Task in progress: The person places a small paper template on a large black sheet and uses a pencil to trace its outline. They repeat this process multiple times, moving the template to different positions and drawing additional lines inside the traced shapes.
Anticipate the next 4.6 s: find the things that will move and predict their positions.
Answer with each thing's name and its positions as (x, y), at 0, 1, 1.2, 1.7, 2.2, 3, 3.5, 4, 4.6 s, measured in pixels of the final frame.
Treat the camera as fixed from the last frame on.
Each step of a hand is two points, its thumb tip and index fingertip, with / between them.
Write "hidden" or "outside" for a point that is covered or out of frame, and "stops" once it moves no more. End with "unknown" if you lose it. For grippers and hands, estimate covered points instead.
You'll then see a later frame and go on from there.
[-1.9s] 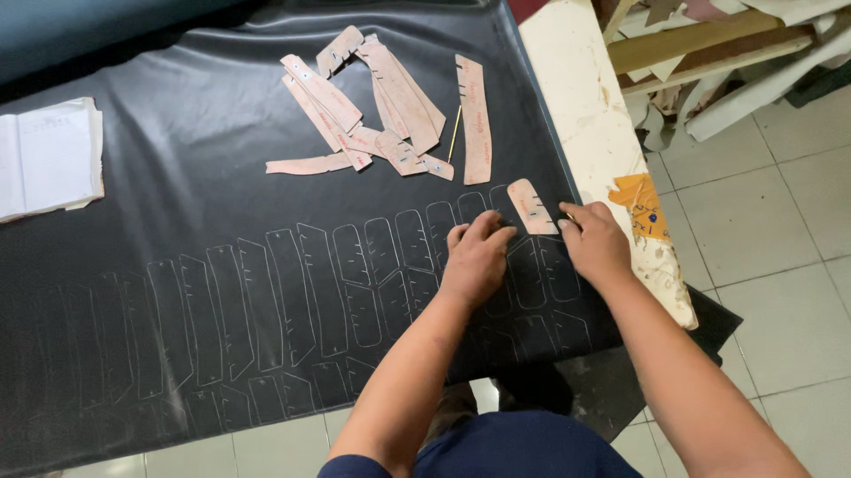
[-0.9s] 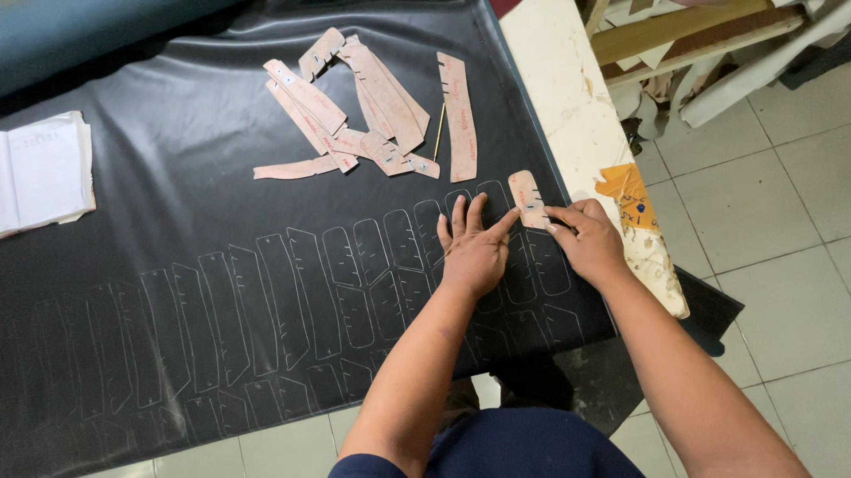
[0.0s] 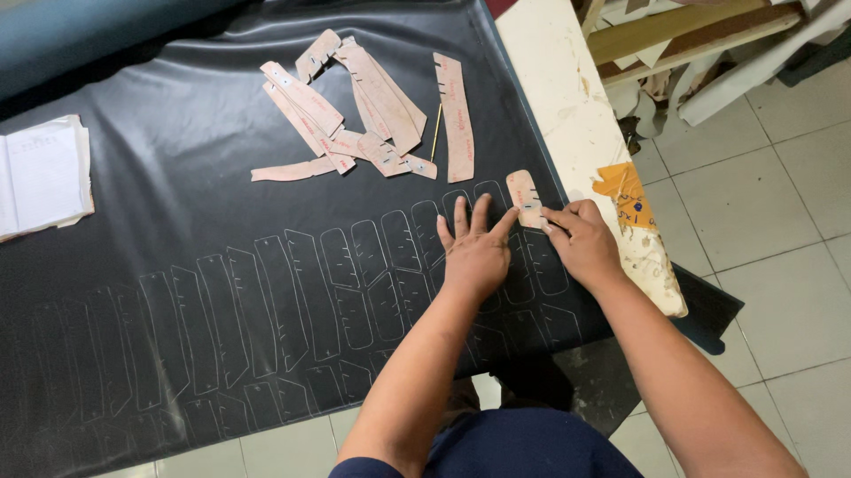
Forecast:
thin yellow marking pen: (558, 226) (555, 225) (556, 227) (530, 201) (502, 173) (535, 182) (547, 197) (552, 215) (561, 232)
left hand: (502, 242)/(514, 210) (527, 256)/(531, 222) (535, 250)/(524, 217) (531, 252)/(521, 214) (524, 247)/(510, 213) (518, 245)/(520, 220) (514, 246)/(521, 219) (505, 245)/(522, 221) (499, 239)/(521, 221)
right hand: (544, 228)/(544, 212) (546, 227)/(541, 210) (546, 231)/(543, 210) (511, 206)/(514, 199) (493, 178)/(498, 177) (526, 179)/(529, 178) (536, 196)/(537, 192) (542, 213)/(547, 209) (551, 229)/(554, 225)

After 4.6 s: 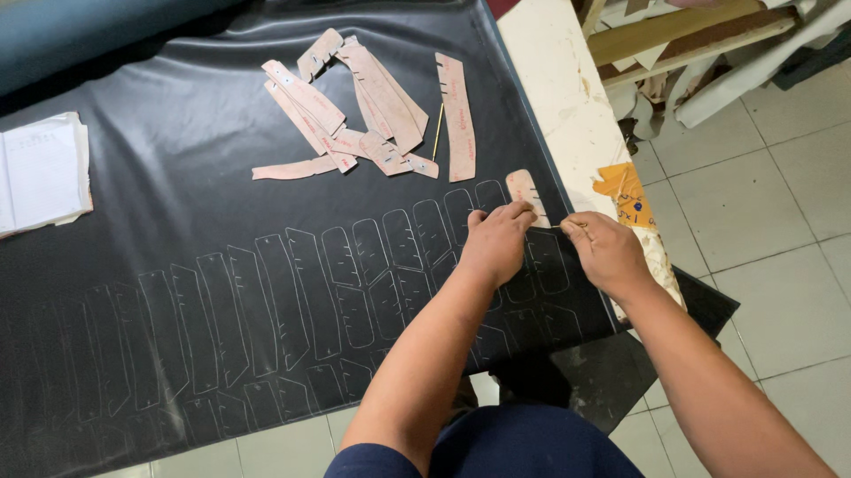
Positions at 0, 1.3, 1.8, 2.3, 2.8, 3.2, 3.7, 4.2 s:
small notched paper template: (527, 198) (519, 196) (504, 218) (390, 271) (325, 273) stops
thin yellow marking pen: (574, 228) (548, 204) (433, 245) (331, 282) (241, 315) (225, 330) (206, 348) hidden
left hand: (511, 236)/(533, 218) (504, 236)/(525, 223) (420, 273)/(433, 242) (179, 344)/(154, 325) (141, 343)/(120, 325) (138, 341)/(116, 323) (128, 342)/(103, 323) (83, 358)/(73, 331)
right hand: (564, 225)/(567, 222) (537, 198)/(537, 195) (499, 244)/(527, 217) (390, 286)/(405, 283) (222, 331)/(234, 306) (232, 330)/(241, 314) (206, 366)/(203, 332) (147, 359)/(163, 351)

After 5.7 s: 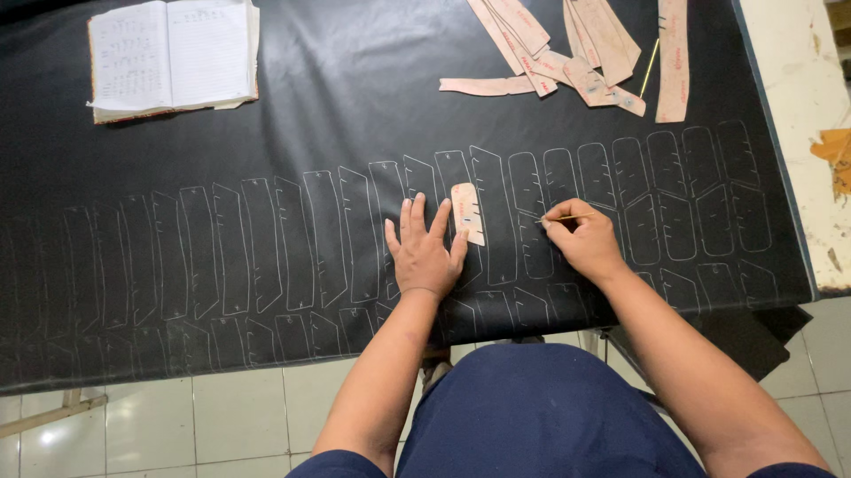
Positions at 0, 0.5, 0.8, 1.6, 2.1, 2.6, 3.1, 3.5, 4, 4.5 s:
thin yellow marking pen: (561, 219) (559, 222) (565, 217) (559, 209) (598, 211) (596, 211) (598, 224) (608, 220) (633, 208) (634, 215)
right hand: (546, 223)/(548, 218) (545, 225)/(545, 221) (548, 221)/(549, 217) (544, 212)/(544, 209) (577, 212)/(580, 208) (578, 211)/(579, 207) (576, 224)/(580, 221) (586, 219)/(589, 217) (609, 205)/(614, 205) (611, 213)/(617, 213)

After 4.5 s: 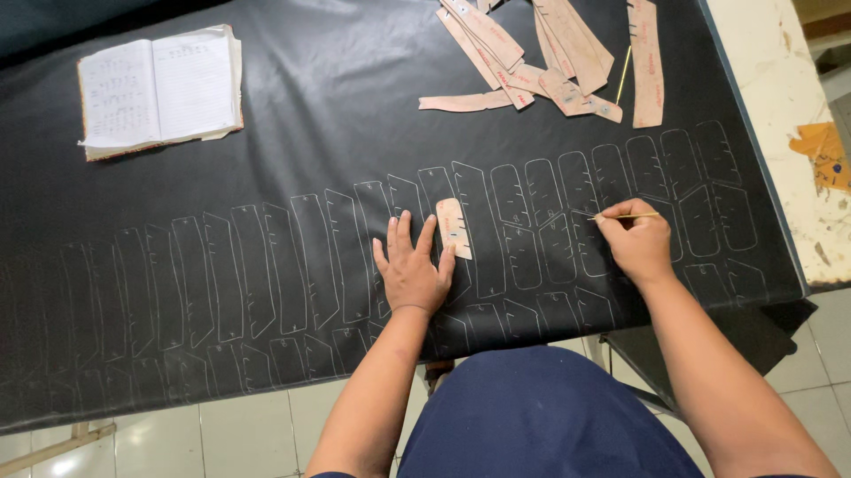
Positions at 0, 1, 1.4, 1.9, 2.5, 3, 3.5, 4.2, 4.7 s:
thin yellow marking pen: (624, 216) (653, 210) (648, 209) (655, 219) (660, 218) (684, 204) (683, 206) (673, 213) (704, 203)
left hand: (452, 246)/(431, 217) (448, 249)/(425, 220) (447, 250)/(425, 219) (447, 249)/(425, 221) (446, 250)/(424, 221) (442, 253)/(420, 224) (437, 254)/(415, 225) (431, 254)/(409, 225) (425, 261)/(403, 232)
right hand: (600, 215)/(606, 216) (628, 206)/(633, 207) (624, 206)/(628, 206) (629, 213)/(636, 215) (635, 212)/(639, 213) (656, 196)/(663, 197) (655, 200)/(662, 202) (647, 208)/(652, 209) (676, 196)/(683, 197)

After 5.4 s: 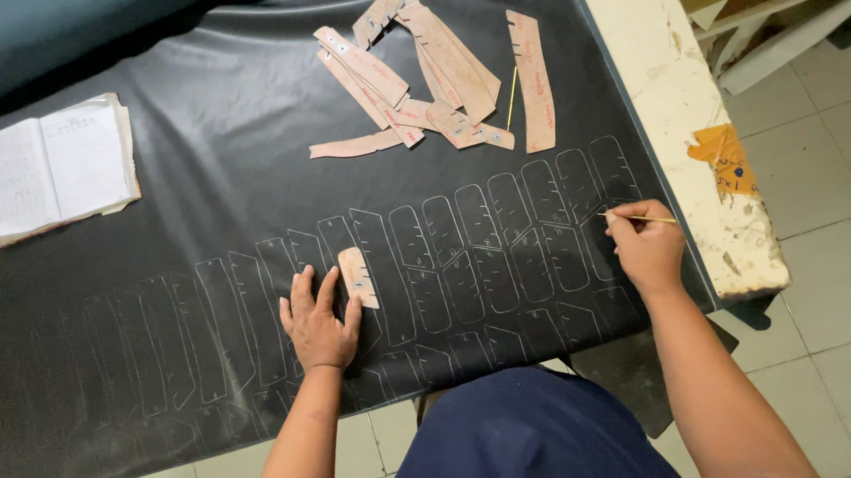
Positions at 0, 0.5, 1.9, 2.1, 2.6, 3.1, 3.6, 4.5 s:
thin yellow marking pen: (638, 218) (637, 222) (684, 199) (686, 197) (718, 182) hidden hidden hidden
left hand: (357, 297)/(333, 269) (359, 294)/(334, 266) (369, 286)/(344, 258) (373, 283)/(348, 255) (390, 273)/(364, 245) (452, 244)/(423, 217) unknown
right hand: (610, 213)/(617, 213) (612, 218)/(616, 216) (656, 195)/(664, 195) (659, 193)/(664, 193) (699, 180)/(690, 184) (713, 196)/(701, 180) (657, 224)/(646, 204) (635, 240)/(619, 213)

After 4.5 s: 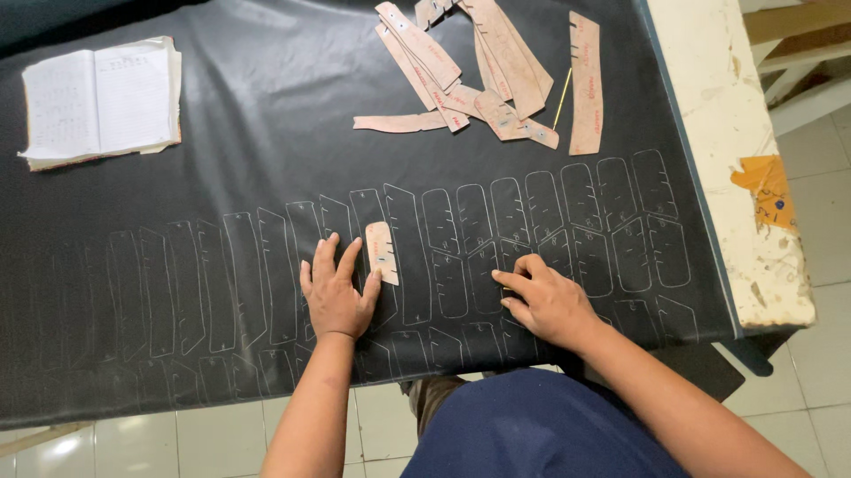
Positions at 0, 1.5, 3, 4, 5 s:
small notched paper template: (382, 252) (382, 252) (520, 190) (763, 207) (729, 250)
left hand: (378, 271)/(356, 242) (441, 249)/(419, 220) (397, 284)/(383, 256) (519, 284)/(514, 252) (581, 285)/(587, 264)
right hand: (505, 303)/(496, 274) (554, 251)/(554, 228) (519, 216)/(540, 179) (768, 201)/(776, 189) (737, 242)/(747, 224)

